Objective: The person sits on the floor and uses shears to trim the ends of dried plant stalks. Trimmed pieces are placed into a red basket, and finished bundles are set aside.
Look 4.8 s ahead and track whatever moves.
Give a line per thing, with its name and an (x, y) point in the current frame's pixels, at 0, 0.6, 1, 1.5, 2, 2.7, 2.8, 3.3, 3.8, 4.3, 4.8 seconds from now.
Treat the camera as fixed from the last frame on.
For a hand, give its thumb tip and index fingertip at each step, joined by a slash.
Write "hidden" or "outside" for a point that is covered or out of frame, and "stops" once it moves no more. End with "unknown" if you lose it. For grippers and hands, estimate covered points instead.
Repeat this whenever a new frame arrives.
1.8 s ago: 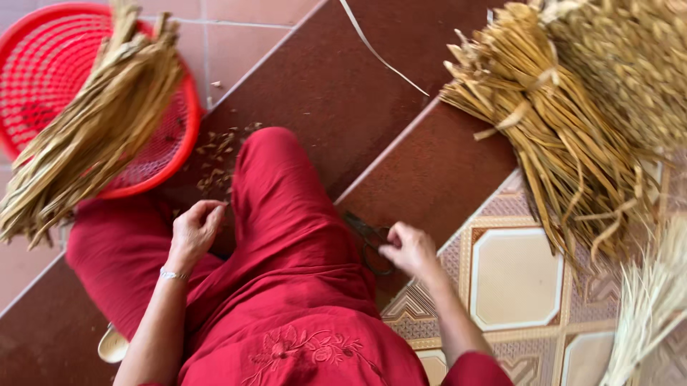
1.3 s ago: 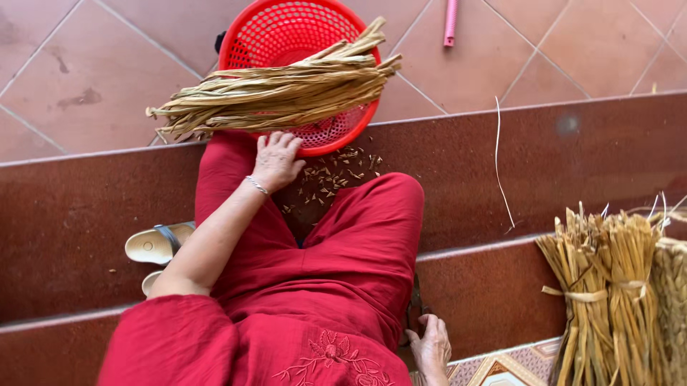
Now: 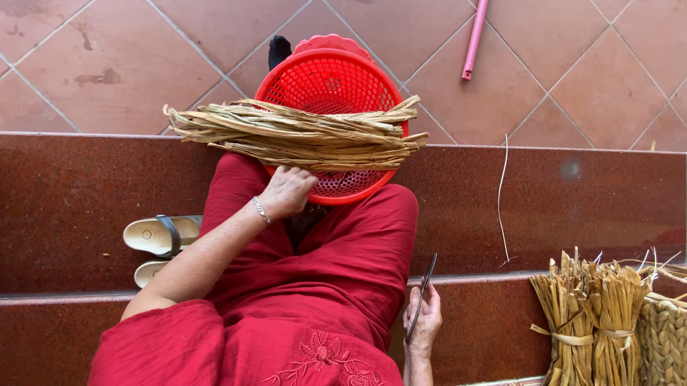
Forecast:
dark metal shears: (421, 299) (413, 277) (391, 227) (378, 228) (350, 245) (354, 245) (353, 245) (366, 236) (389, 251) (421, 228) (402, 232)
small bunch of dried stalks: hidden (326, 169) (279, 213) (286, 217) (285, 215) (292, 219) (291, 219) (290, 224) (291, 207) (286, 200) (289, 209)
left hand: (305, 190)/(312, 183) (353, 173)/(350, 170) (320, 220)/(317, 212) (350, 213)/(354, 211) (344, 197)/(350, 195) (351, 206)/(350, 209) (351, 206)/(349, 209) (351, 209)/(350, 213) (366, 176)/(366, 174) (355, 205)/(355, 201) (372, 216)/(374, 207)
right hand: (415, 290)/(424, 280) (412, 272)/(408, 246) (372, 218)/(388, 199) (366, 216)/(378, 196) (346, 238)/(353, 208) (351, 235)/(350, 224) (350, 236)/(351, 222) (368, 227)/(355, 225) (413, 234)/(381, 229) (403, 210)/(414, 198) (380, 211)/(396, 195)

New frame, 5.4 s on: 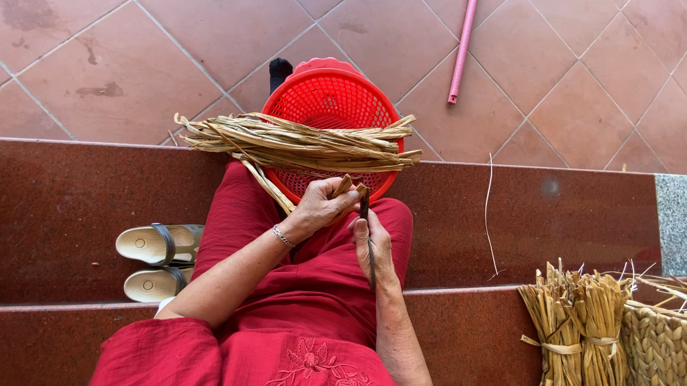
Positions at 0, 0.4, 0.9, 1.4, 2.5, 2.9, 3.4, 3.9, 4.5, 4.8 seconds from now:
dark metal shears: (367, 231) (363, 230) (361, 225) (378, 235) (404, 218) (404, 215) (373, 225) (364, 226) (363, 223) (377, 227)
small bunch of dried stalks: (288, 204) (287, 205) (285, 204) (272, 181) (286, 176) (293, 188) (290, 188) (288, 188) (290, 189) (280, 172)
left hand: (355, 193)/(352, 202) (355, 194)/(348, 205) (354, 200)/(345, 211) (344, 147)/(340, 148) (350, 182)/(343, 179) (364, 210)/(365, 197) (356, 191)/(356, 190) (356, 192)/(351, 200) (353, 197)/(350, 205) (344, 158)/(342, 164)
right hand: (358, 220)/(356, 206) (357, 223)/(357, 208) (357, 222)/(355, 211) (396, 217)/(364, 221) (398, 203)/(400, 195) (384, 205)/(396, 193) (366, 214)/(359, 200) (360, 216)/(356, 208) (366, 215)/(350, 214) (393, 210)/(362, 215)

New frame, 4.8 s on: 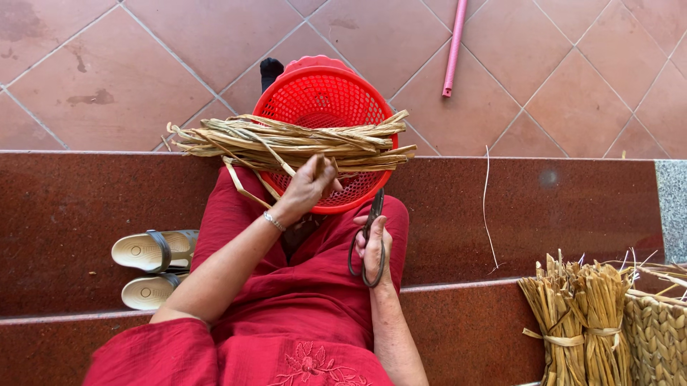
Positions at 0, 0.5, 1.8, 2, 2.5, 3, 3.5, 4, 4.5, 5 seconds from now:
small bunch of dried stalks: (270, 184) (291, 164) (290, 187) (292, 187) (286, 178) (298, 155) (291, 164) (289, 187) stops
left hand: (334, 168)/(333, 174) (361, 146)/(363, 144) (358, 199)/(355, 202) (358, 203)/(357, 207) (353, 177)/(349, 182) (371, 141)/(373, 138) (363, 169)/(358, 171) (353, 189)/(344, 190) (351, 195)/(349, 200) (354, 202)/(351, 204)
right hand: (385, 218)/(356, 224) (383, 220)/(356, 225) (359, 222)/(352, 222) (360, 222)/(358, 214) (384, 218)/(356, 225) (381, 221)/(354, 227) (380, 213)/(356, 214) (355, 218)/(356, 212) stops

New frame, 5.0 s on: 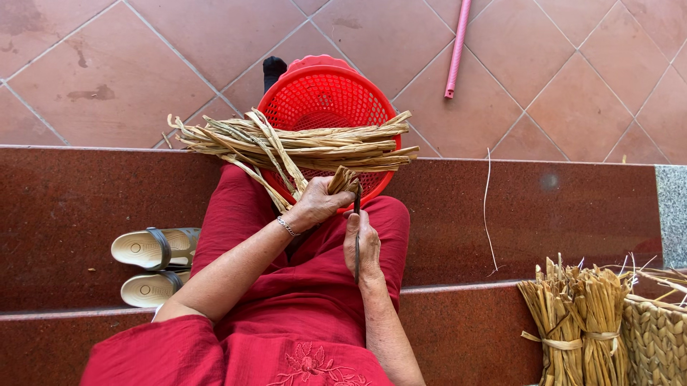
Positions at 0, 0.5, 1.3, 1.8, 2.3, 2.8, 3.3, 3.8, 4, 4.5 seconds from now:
small bunch of dried stalks: (291, 179) (290, 178) (292, 178) (290, 182) (207, 145) outside (200, 201) (206, 200) (219, 216) (213, 237)
left hand: (352, 195)/(349, 198) (351, 192)/(353, 190) (349, 196)/(346, 200) (348, 204)/(345, 209) (215, 157)/(213, 148) outside (291, 200)/(292, 196) (290, 187)/(293, 186) (290, 211)/(290, 208) (302, 224)/(301, 212)
right hand: (355, 215)/(348, 214) (354, 218)/(348, 214) (355, 219)/(345, 217) (360, 217)/(346, 216) (377, 211)/(351, 219) (374, 210)/(350, 219) (376, 211)/(351, 219) (357, 215)/(347, 219) (344, 211)/(337, 212) (322, 223)/(330, 214)

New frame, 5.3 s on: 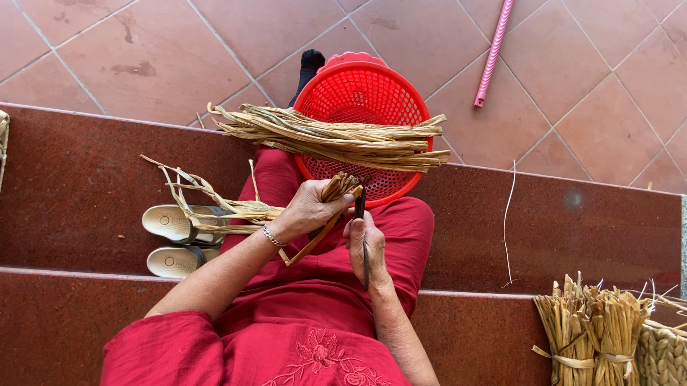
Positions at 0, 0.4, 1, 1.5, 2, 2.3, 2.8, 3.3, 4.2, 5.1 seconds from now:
dark metal shears: (362, 229) (361, 232) (371, 228) (377, 227) (381, 245) (347, 249) (491, 291) outside (420, 314) (422, 277)
large loose bundle of dried stalks: (333, 139) (333, 139) (333, 139) (333, 139) (333, 139) (333, 139) (333, 139) (333, 139) (333, 139) (316, 118)
small bunch of dried stalks: (252, 213) (253, 213) (253, 213) (254, 212) (311, 138) (501, 127) (599, 225) outside (452, 332) (452, 332)
left hand: (350, 197)/(351, 200) (350, 199)/(351, 202) (351, 203)/(351, 206) (352, 203)/(348, 192) (331, 108)/(326, 79) (520, 126)/(511, 69) (563, 110)/(552, 145) (479, 282)/(469, 285) (415, 225)/(421, 218) (295, 123)/(295, 122)
right hand: (358, 219)/(347, 212) (358, 222)/(346, 225) (380, 217)/(358, 217) (368, 218)/(364, 207) (362, 234)/(361, 226) (327, 259)/(331, 227) (494, 279)/(480, 258) outside (416, 301)/(413, 294) (411, 264)/(417, 255)

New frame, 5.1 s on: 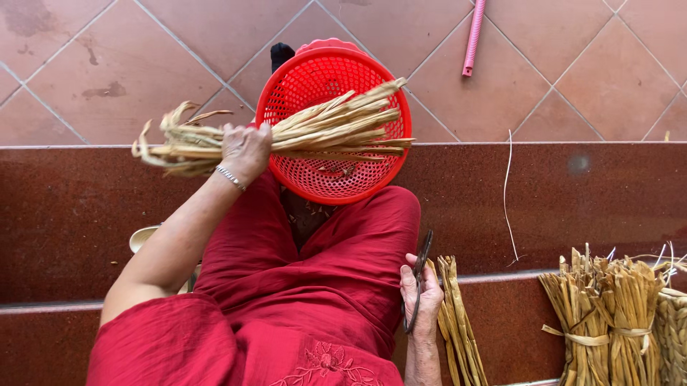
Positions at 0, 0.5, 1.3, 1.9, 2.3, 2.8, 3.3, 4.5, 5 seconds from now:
dark metal shears: (416, 281) (398, 279) (411, 288) (428, 294) (421, 291) (402, 283) (383, 273) (350, 259) (343, 241)
large loose bundle of dried stalks: (277, 134) (230, 207) (259, 174) (305, 145) (252, 185) (249, 192) stops
left hand: (262, 141)/(261, 139) (235, 228)/(225, 201) (238, 193)/(235, 168) (269, 167)/(265, 131) (267, 228)/(271, 169) (269, 169)/(256, 161) (263, 123)/(264, 112) (300, 179)/(295, 172) (327, 209)/(329, 206)
right hand: (402, 269)/(408, 258) (383, 270)/(387, 257) (398, 277)/(402, 265) (420, 281)/(423, 269) (408, 278)/(413, 266) (386, 271)/(392, 257) (368, 266)/(371, 251) (360, 252)/(337, 240) (342, 234)/(330, 226)

